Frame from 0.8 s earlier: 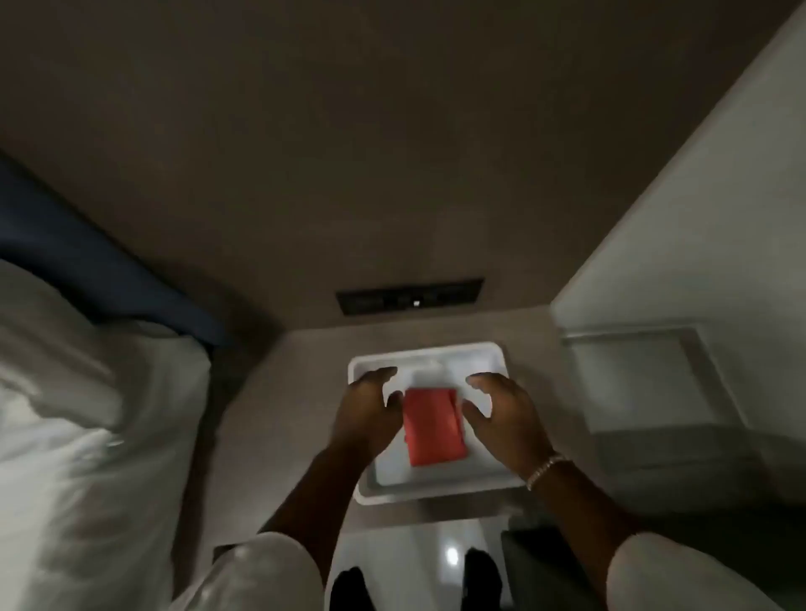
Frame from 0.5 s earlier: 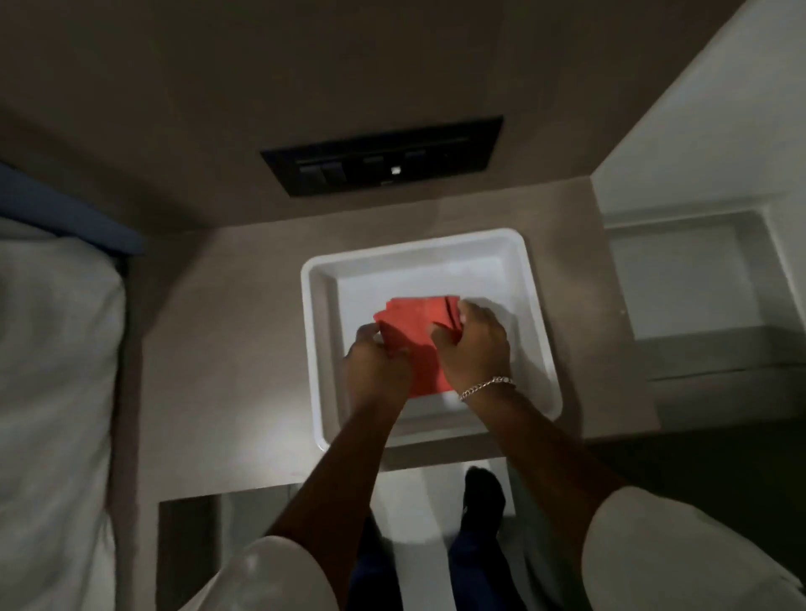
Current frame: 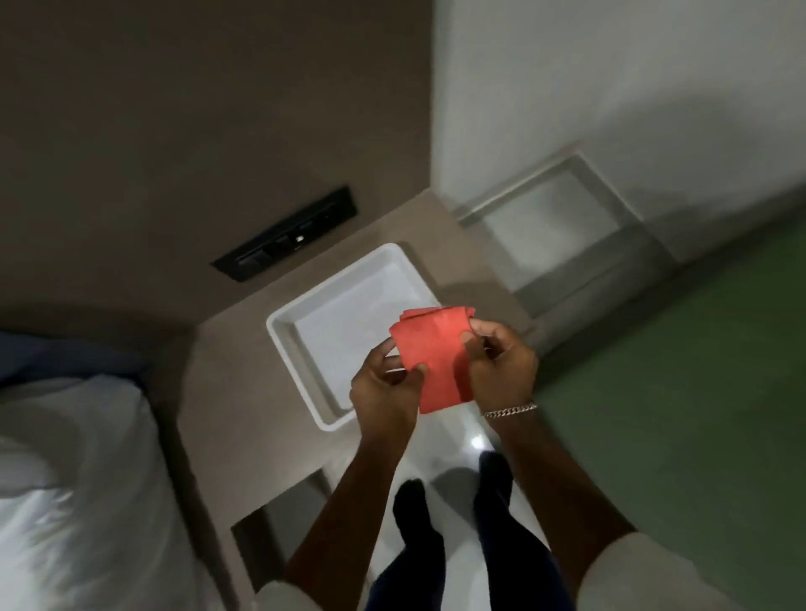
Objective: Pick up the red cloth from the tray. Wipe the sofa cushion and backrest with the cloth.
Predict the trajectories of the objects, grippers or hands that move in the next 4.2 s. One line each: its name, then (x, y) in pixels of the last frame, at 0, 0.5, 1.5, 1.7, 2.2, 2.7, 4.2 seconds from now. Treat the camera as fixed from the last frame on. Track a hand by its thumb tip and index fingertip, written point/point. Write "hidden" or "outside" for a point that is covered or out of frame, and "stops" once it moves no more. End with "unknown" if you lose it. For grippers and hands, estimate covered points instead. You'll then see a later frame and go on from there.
red folded cloth: (437, 358) outside outside outside outside outside outside
left hand: (424, 368)/(404, 339) outside outside outside outside outside outside
right hand: (471, 340)/(470, 329) outside outside outside outside outside outside

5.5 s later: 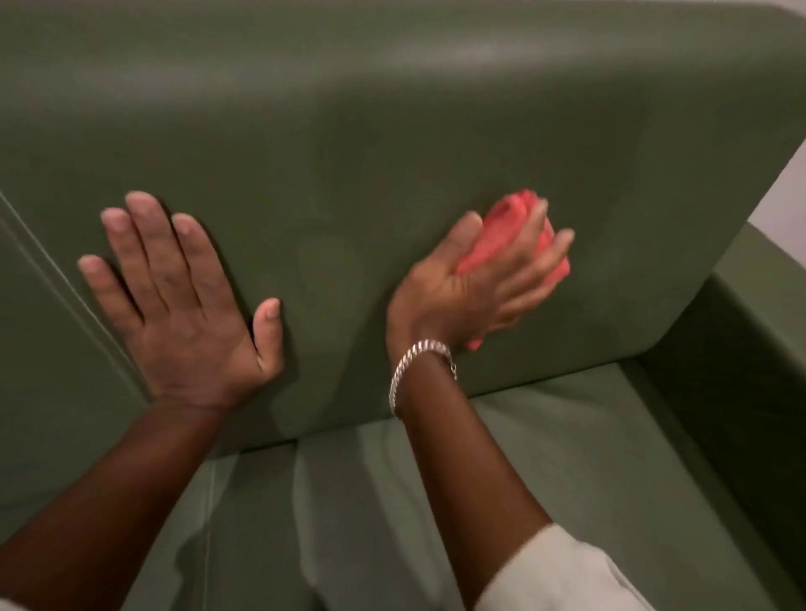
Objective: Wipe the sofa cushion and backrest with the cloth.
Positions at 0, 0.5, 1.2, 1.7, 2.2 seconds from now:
red folded cloth: (510, 256) (242, 186) outside outside hidden
left hand: (264, 286)/(168, 210) outside outside outside unknown
right hand: (469, 215)/(526, 204) (179, 206)/(158, 107) outside outside unknown

